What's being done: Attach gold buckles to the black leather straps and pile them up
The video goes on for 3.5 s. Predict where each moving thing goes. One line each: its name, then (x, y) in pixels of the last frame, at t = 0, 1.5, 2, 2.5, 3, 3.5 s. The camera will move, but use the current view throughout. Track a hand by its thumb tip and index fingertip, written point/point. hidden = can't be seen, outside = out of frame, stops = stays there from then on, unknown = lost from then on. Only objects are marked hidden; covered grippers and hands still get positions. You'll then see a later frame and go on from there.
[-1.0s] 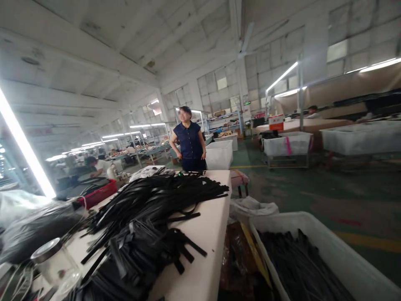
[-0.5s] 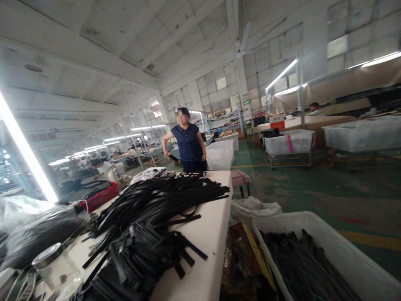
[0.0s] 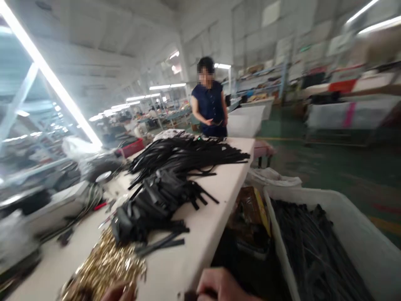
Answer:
black leather strap: (190, 295) outside outside outside outside outside
left hand: (131, 258)/(131, 260) outside outside outside outside outside
right hand: (196, 294)/(203, 300) outside outside outside outside outside

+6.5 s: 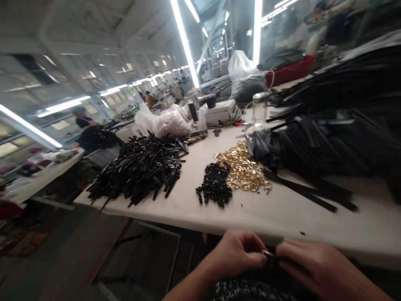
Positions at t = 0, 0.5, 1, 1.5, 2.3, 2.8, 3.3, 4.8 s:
black leather strap: (276, 260) (275, 211) (281, 198) (256, 233) (282, 208) (287, 194) (277, 197) (256, 201)
gold buckle: (268, 253) (273, 225) (285, 230) (294, 262) (310, 240) (310, 222) (297, 224) hidden
small black keeper loop: hidden hidden hidden hidden hidden (208, 183) (207, 198) (268, 214)
left hand: (269, 263)/(270, 257) (271, 226)/(266, 224) (284, 234)/(282, 235) (280, 264)/(278, 242) (229, 195)/(228, 195) (211, 183)/(209, 185) (208, 201)/(208, 200) (268, 222)/(268, 215)

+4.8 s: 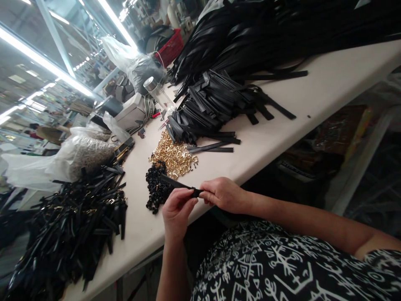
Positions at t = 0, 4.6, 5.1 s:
black leather strap: (181, 186) (104, 231) hidden
left hand: (195, 198)/(192, 192) (119, 210)/(134, 209) unknown

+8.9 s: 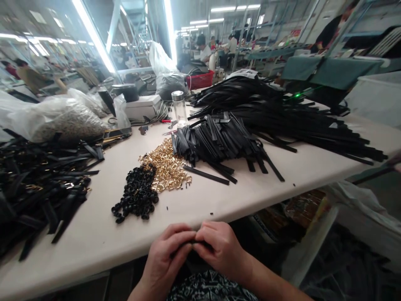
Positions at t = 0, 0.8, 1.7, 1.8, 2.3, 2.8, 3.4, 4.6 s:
black leather strap: (194, 240) (186, 245) (197, 240) (198, 239) (191, 230) (178, 226) (193, 233) (185, 235)
small black keeper loop: hidden hidden (114, 216) (122, 212) (128, 218) (165, 227) (175, 240) hidden
left hand: (188, 244)/(194, 234) (180, 238)/(179, 253) (119, 219)/(118, 219) (121, 216)/(121, 214) (131, 220)/(129, 217) (165, 228)/(163, 221) (175, 234)/(174, 235) (172, 232)/(174, 225)
right hand: (195, 242)/(197, 250) (193, 248)/(188, 239) unknown

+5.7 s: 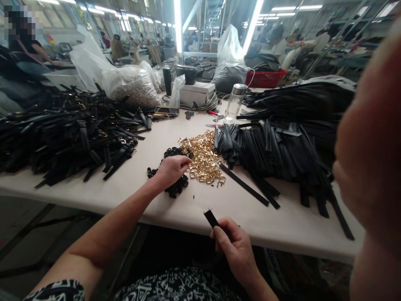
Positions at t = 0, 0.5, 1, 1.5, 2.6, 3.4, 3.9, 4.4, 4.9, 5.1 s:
black leather strap: (216, 226) (200, 218) (197, 225) (207, 222) (201, 226) (207, 223) (199, 236) (203, 243) (215, 202) (222, 204)
gold buckle: (190, 162) (187, 196) (188, 208) (198, 216) (202, 224) (209, 221) (201, 234) (199, 239) (207, 211) (215, 214)
left hand: (193, 164)/(193, 165) (182, 192)/(182, 191) (181, 208)/(183, 205) (194, 216)/(192, 206) (199, 224)/(193, 217) (198, 227)/(202, 224) (197, 246)/(206, 228) (202, 242)/(203, 236) (209, 213)/(206, 214) (216, 219)/(211, 215)
right hand: (216, 226)/(215, 236) (199, 219)/(203, 231) (194, 221)/(193, 229) (201, 222)/(195, 223) (203, 233)/(203, 244) (211, 225)/(210, 236) (205, 240)/(202, 251) (203, 246)/(205, 250) (213, 224)/(217, 217) (217, 223)/(213, 211)

